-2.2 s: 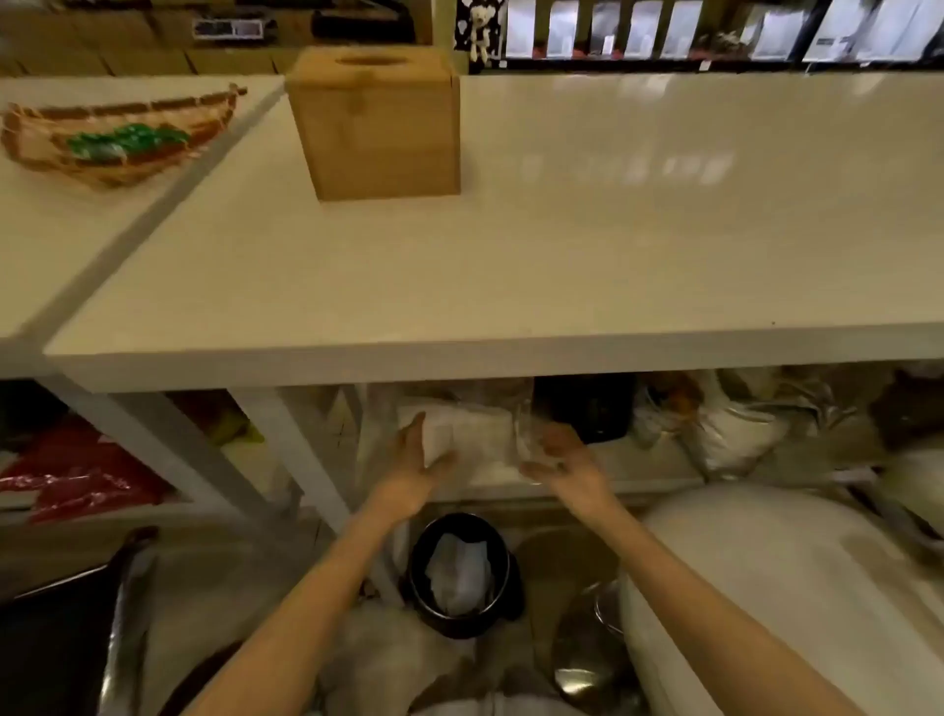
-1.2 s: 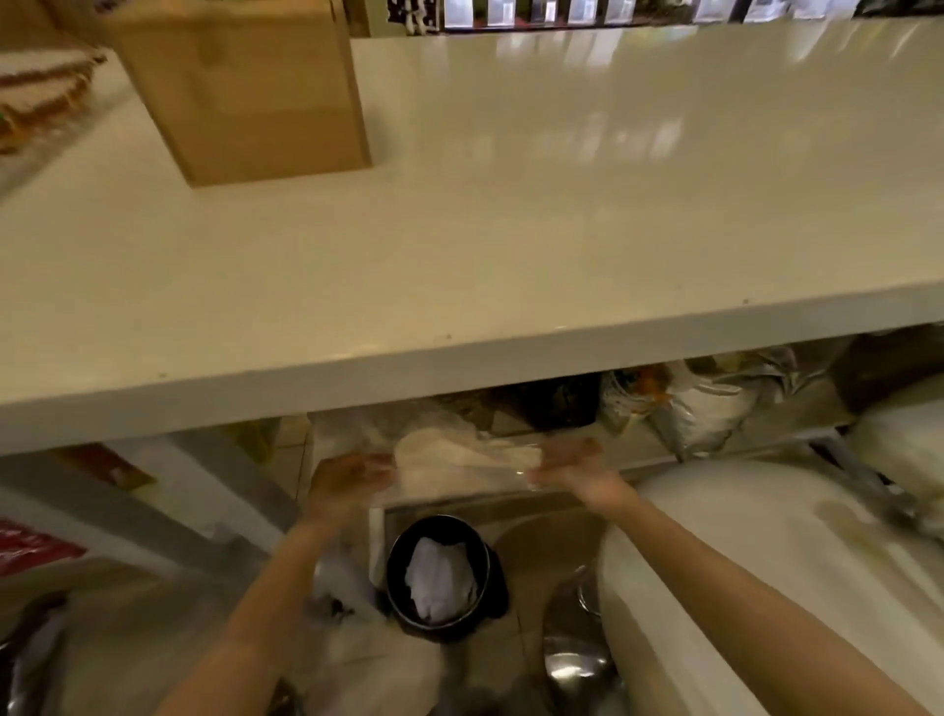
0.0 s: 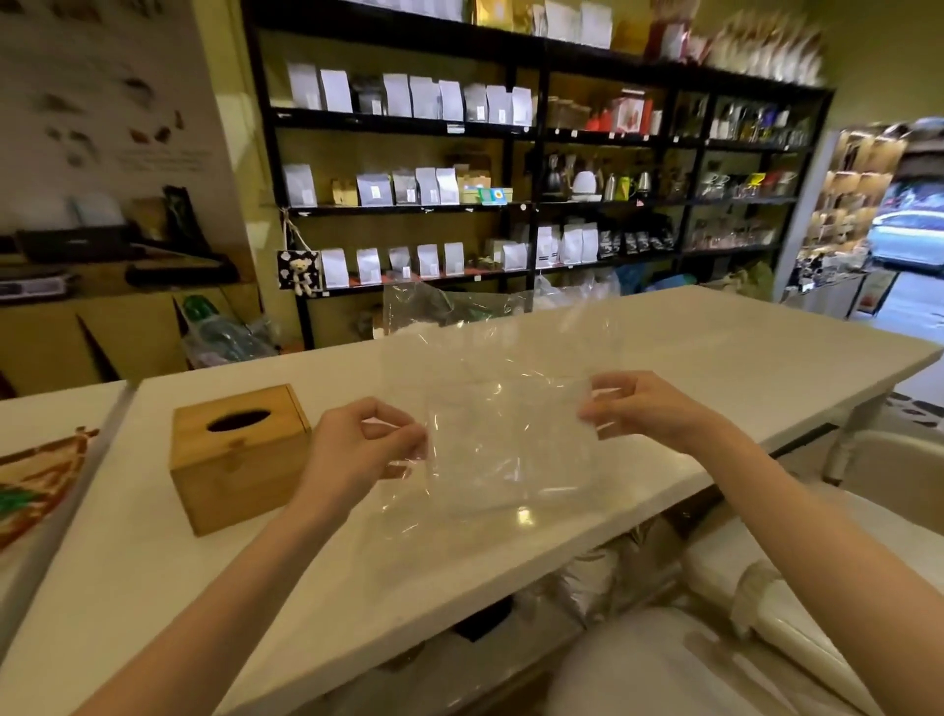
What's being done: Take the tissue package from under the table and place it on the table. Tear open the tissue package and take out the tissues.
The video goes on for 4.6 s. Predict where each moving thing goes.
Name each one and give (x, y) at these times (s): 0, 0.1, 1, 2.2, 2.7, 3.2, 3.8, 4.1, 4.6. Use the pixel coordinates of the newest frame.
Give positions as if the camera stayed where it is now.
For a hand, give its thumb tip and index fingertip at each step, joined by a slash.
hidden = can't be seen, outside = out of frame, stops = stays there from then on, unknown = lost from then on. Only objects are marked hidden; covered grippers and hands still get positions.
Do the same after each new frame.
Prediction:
clear plastic tissue package: (501, 413) (482, 398) (447, 435) (453, 432) (447, 449) (478, 494) (440, 468) stops
stack of white tissues: (472, 450) (458, 438) (424, 466) (427, 462) (418, 456) (412, 453) (365, 427) (360, 424) (369, 425)
stack of white tissues: (555, 440) (539, 423) (487, 429) (492, 423) (475, 414) (480, 426) (428, 409) (423, 406) (432, 410)
left hand: (422, 428)/(416, 429) (410, 422)/(401, 422) (442, 372)/(440, 366) (439, 379)/(437, 392) (441, 410)/(436, 431) (475, 459)/(448, 423) (411, 433)/(396, 407) (409, 431)/(394, 404) (409, 438)/(400, 410)
right hand: (582, 416)/(570, 394) (555, 406)/(552, 384) (487, 396)/(494, 391) (484, 378)/(476, 335) (495, 422)/(494, 418) (528, 475)/(507, 460) (458, 441)/(447, 414) (458, 434)/(445, 414) (460, 429)/(450, 412)

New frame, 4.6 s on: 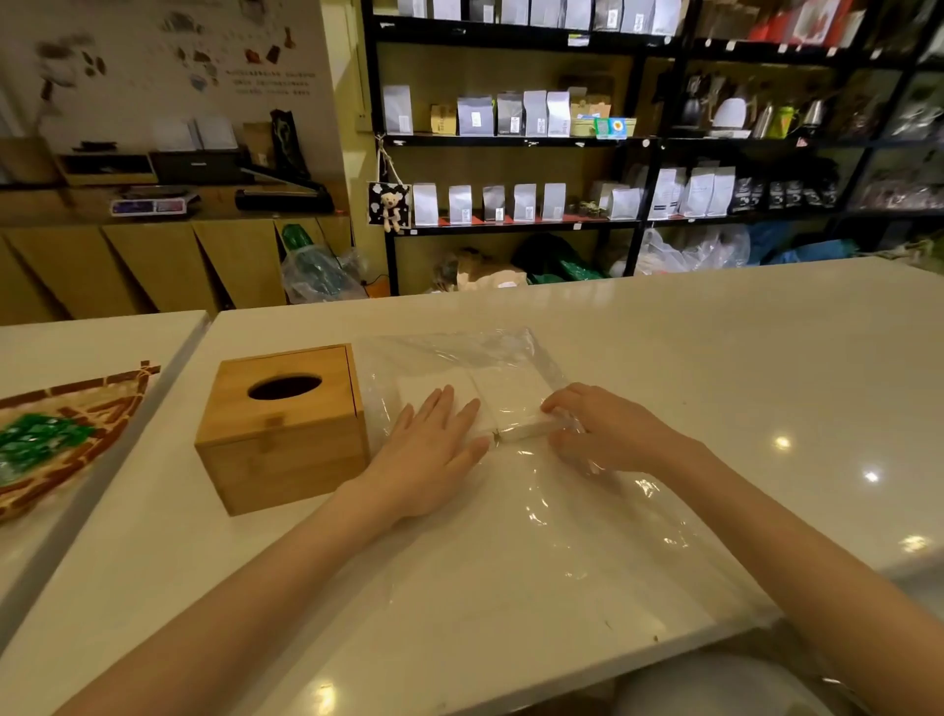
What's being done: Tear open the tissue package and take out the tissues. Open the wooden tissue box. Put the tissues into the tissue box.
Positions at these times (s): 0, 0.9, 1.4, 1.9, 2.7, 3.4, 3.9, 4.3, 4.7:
clear plastic tissue package: (516, 472) (488, 456) (488, 456) (488, 456) (488, 456) (517, 473) (530, 460) (527, 459) (514, 459)
wooden tissue box with hinged lid: (285, 425) (268, 432) (270, 432) (265, 427) (274, 421) (272, 428) stops
stack of white tissues: (438, 406) (444, 412) (444, 412) (444, 412) (444, 412) (444, 412) (444, 412) (444, 412) (466, 442)
left hand: (485, 436)/(477, 394) (239, 437)/(231, 368) (238, 441)/(230, 375) (214, 297)/(220, 335) (239, 319)/(192, 314) (534, 520)/(533, 481) (575, 502)/(580, 470) (556, 429)/(574, 409) (446, 369)/(437, 361)
right hand: (551, 431)/(539, 404) (299, 432)/(310, 355) (305, 429)/(304, 357) (293, 300)/(325, 362) (335, 300)/(326, 304) (482, 413)/(495, 370) (558, 371)/(545, 352) (579, 502)/(535, 472) (461, 455)/(461, 411)

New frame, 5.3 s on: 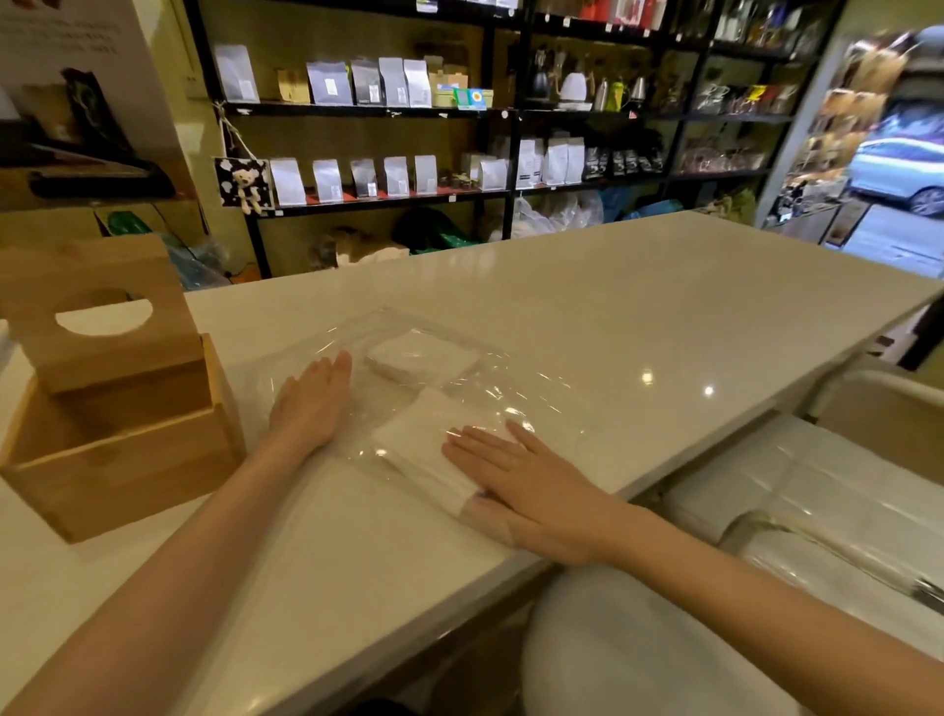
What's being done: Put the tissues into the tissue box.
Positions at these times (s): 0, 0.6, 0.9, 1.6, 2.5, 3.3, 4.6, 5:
stack of white tissues: (440, 446) (548, 536) (562, 377) (238, 368) (152, 381) (161, 405) (162, 425) (173, 432)
left hand: (334, 376)/(332, 362) (342, 389)/(348, 367) (360, 352)/(374, 361) (155, 308)/(220, 326) (58, 341)/(75, 349) (66, 362)/(63, 366) (100, 442)/(108, 415) (61, 455)/(95, 422)
right hand: (477, 499)/(443, 436) (592, 548)/(551, 506) (602, 369)/(589, 346) (295, 374)/(232, 342) (163, 323)/(167, 333) (165, 348)/(164, 344) (178, 417)/(164, 402) (208, 405)/(189, 406)

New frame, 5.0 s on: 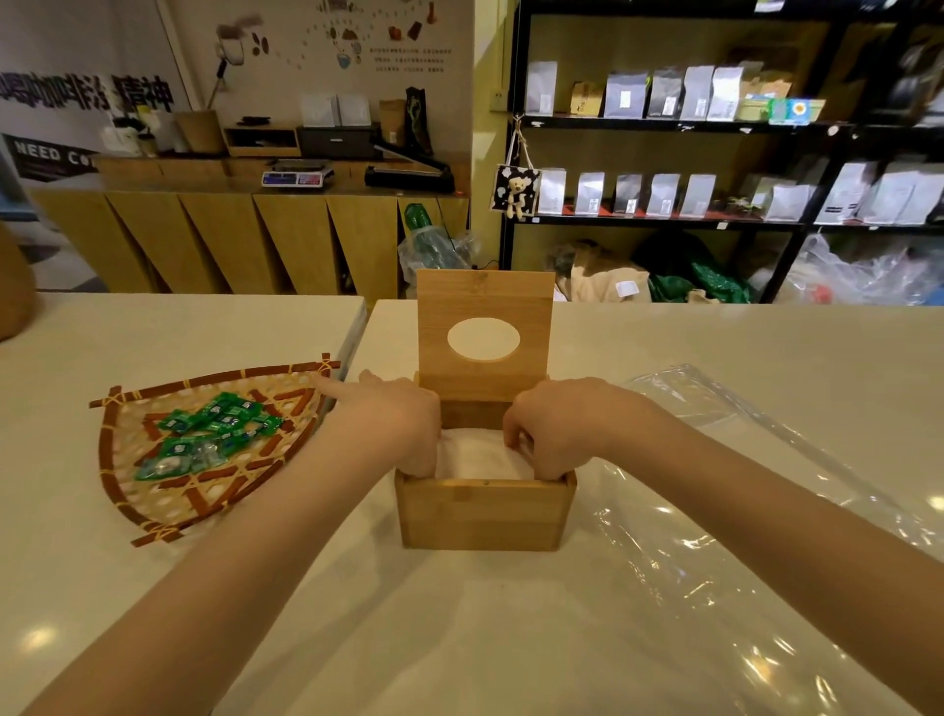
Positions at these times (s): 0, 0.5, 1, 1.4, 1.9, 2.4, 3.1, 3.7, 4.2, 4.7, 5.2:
clear plastic tissue package: (723, 531) (723, 531) (723, 531) (716, 537) (726, 554) (713, 551) (707, 533) (711, 533) (720, 551) stops
stack of white tissues: (479, 458) (487, 456) (511, 464) stops
stack of white tissues: hidden hidden (765, 465) (765, 465) (765, 465) (800, 475) outside outside outside (646, 434) (494, 394)
left hand: (409, 461)/(427, 427) (455, 459)/(422, 422) outside outside outside (720, 412)/(704, 404) (679, 437)/(674, 424) (707, 436)/(700, 429) outside (647, 378)/(645, 393) (471, 366)/(479, 364)
right hand: (535, 457)/(507, 443) (530, 457)/(507, 414) (881, 495)/(851, 469) outside (902, 618)/(862, 536) (804, 524)/(765, 450) outside/(925, 619) outside outside (692, 488)/(652, 425) (578, 332)/(533, 380)

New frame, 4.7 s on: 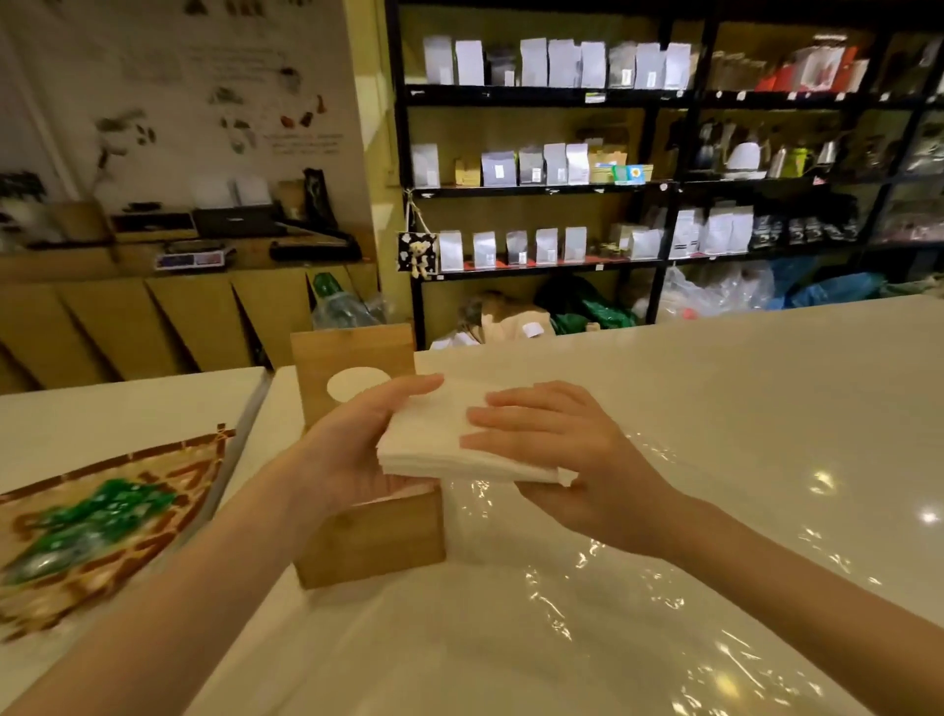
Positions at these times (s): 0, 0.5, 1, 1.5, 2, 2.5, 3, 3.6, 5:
stack of white tissues: (465, 435) (353, 427) (353, 448) (360, 464) (361, 472) (362, 472) (352, 474) (355, 479) (345, 478)
left hand: (452, 391)/(465, 405) (324, 406)/(343, 406) (314, 410)/(316, 414) (323, 433)/(311, 438) (329, 453)/(321, 462) (328, 446)/(308, 445) (321, 494)/(328, 455) (311, 497)/(316, 466) (378, 498)/(349, 446)
right hand: (503, 470)/(461, 426) (414, 367)/(387, 411) (387, 405)/(383, 407) (391, 416)/(384, 416) (386, 427)/(402, 435) (385, 450)/(374, 442) (375, 483)/(395, 469) (403, 477)/(405, 465) (361, 551)/(353, 476)

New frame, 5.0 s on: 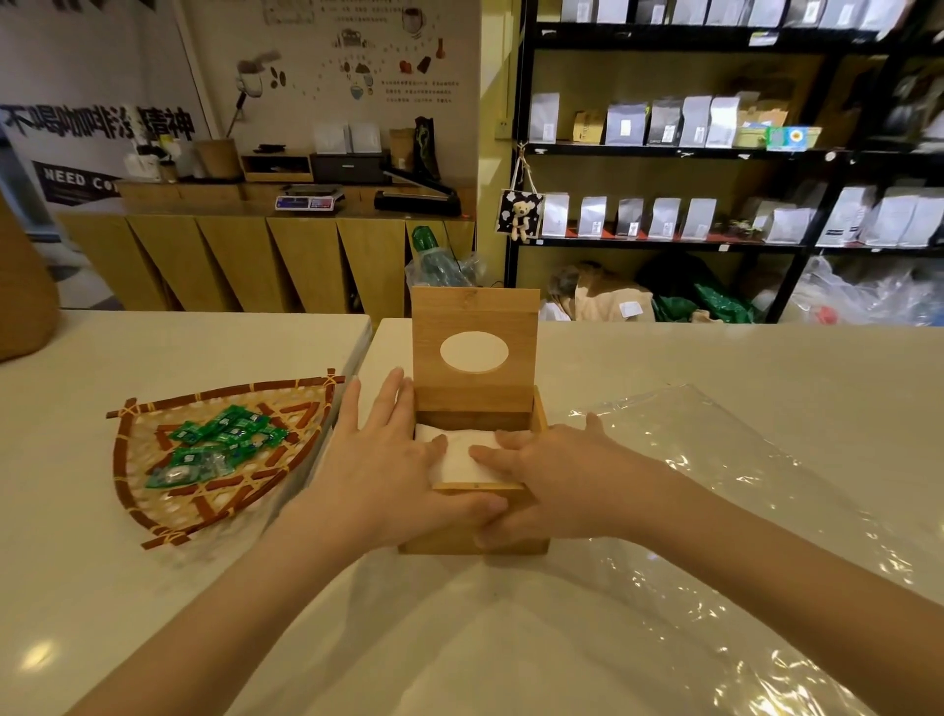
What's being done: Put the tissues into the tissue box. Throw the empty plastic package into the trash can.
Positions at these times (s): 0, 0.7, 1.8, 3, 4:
clear plastic tissue package: (715, 546) (715, 546) (715, 546) (767, 607) (837, 581)
left hand: (507, 489)/(468, 418) (483, 492)/(489, 471) (476, 421)/(467, 382) (722, 597)/(620, 503) (664, 480)/(656, 447)
right hand: (478, 538)/(470, 451) (504, 489)/(512, 490) (512, 413)/(489, 391) (811, 511)/(840, 513) (918, 486)/(910, 462)

